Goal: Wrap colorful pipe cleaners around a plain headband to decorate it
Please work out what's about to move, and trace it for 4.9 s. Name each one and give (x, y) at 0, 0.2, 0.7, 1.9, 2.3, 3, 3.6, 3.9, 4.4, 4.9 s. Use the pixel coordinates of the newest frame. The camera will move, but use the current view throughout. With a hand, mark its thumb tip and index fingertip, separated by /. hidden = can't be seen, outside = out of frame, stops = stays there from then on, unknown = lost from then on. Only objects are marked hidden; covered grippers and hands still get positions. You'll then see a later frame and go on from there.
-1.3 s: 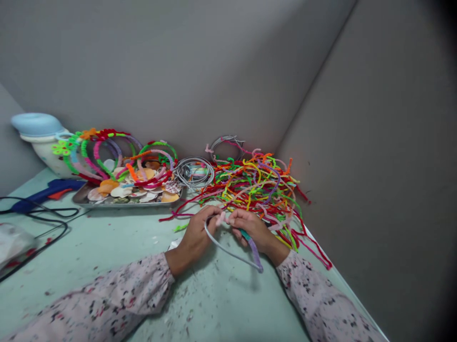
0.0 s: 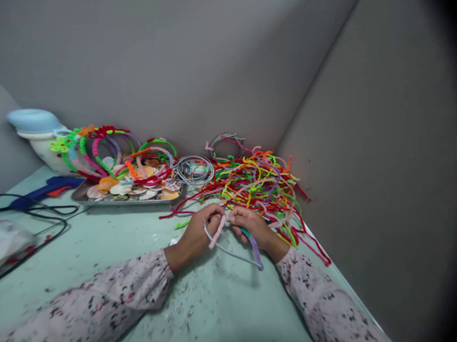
gray headband with purple and teal wrapping: (248, 235) (246, 234) (245, 237) (250, 231) (250, 231) (252, 231) (252, 229) (254, 230) (257, 232) (254, 235)
pale pink pipe cleaner: (218, 230) (219, 234) (220, 236) (217, 241) (216, 241) (228, 220) (227, 218) (228, 218) (230, 222) (228, 217)
left hand: (221, 217)/(225, 219) (223, 212)/(223, 221) (227, 212)/(223, 219) (225, 220)/(222, 228) (222, 222)/(220, 227) (222, 221)/(223, 228) (223, 220)/(223, 224) (224, 220)/(225, 223) (222, 225)/(229, 226) (226, 222)/(229, 216)

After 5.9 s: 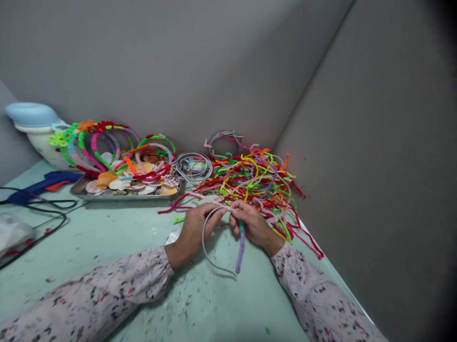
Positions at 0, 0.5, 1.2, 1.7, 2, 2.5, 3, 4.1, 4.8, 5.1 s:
pale pink pipe cleaner: (212, 200) (208, 195) (209, 191) (215, 188) (215, 190) (218, 188) (219, 188) (219, 189) (228, 198) (229, 211)

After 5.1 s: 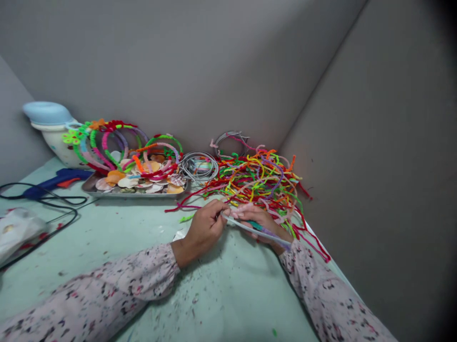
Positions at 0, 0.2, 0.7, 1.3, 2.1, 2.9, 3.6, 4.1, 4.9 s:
pale pink pipe cleaner: (236, 211) (242, 216) (236, 210) (232, 214) (230, 236) (227, 240) (232, 217) (232, 216) (222, 234)
left hand: (228, 211)/(233, 215) (227, 213)/(232, 217) (229, 205)/(230, 210) (230, 204)/(231, 211) (229, 202)/(228, 213) (231, 215)/(226, 221) (228, 218)/(225, 221) (226, 219)/(225, 221) (235, 217)/(239, 225)

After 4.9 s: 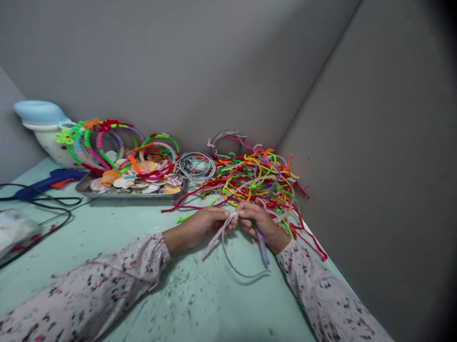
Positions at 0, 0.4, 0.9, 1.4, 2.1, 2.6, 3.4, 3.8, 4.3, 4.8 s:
pale pink pipe cleaner: (218, 234) (214, 232) (212, 233) (232, 228) (228, 229) (204, 236) (204, 237) (215, 212) (220, 205) (220, 204)
left hand: (231, 217)/(236, 225) (233, 217)/(233, 226) (233, 219)/(233, 227) (235, 228)/(225, 238) (232, 232)/(220, 239) (227, 234)/(219, 240) (227, 233)/(220, 240) (228, 223)/(230, 228) (227, 217)/(231, 224) (227, 218)/(230, 222)
right hand: (239, 212)/(239, 214) (239, 214)/(238, 216) (240, 216)/(239, 218) (239, 223)/(239, 224) (234, 225)/(236, 226) (234, 225)/(235, 227) (234, 224)/(235, 225) (238, 216)/(239, 217) stops

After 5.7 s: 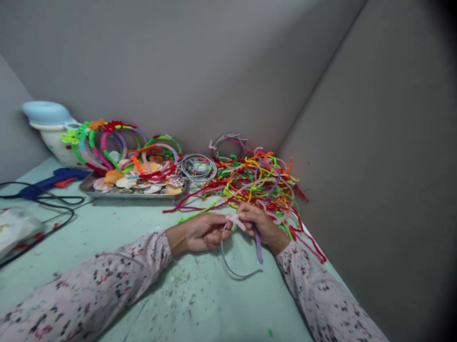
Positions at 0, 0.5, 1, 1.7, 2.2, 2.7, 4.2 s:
pale pink pipe cleaner: (239, 223) (244, 237) (245, 240) (235, 238) (234, 236) (232, 233) (228, 237)

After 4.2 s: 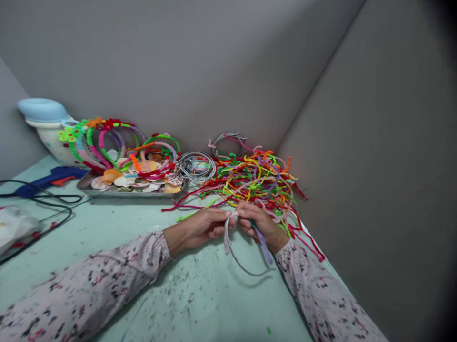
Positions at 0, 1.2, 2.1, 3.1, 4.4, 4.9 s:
gray headband with purple and teal wrapping: (255, 226) (256, 230) (255, 235) (254, 222) (249, 235) (244, 234)
pale pink pipe cleaner: (226, 236) (214, 236) (206, 237) (218, 206) (224, 195) (224, 196)
left hand: (233, 214)/(235, 226) (233, 224)/(220, 232) (223, 231)/(216, 235) (228, 213)/(230, 217) (225, 211)/(222, 210) (223, 209)/(221, 211)
right hand: (239, 212)/(239, 215) (237, 217)/(237, 218) (232, 221)/(234, 222) (240, 208)/(241, 209) (234, 210)/(229, 205) (233, 212)/(230, 208)

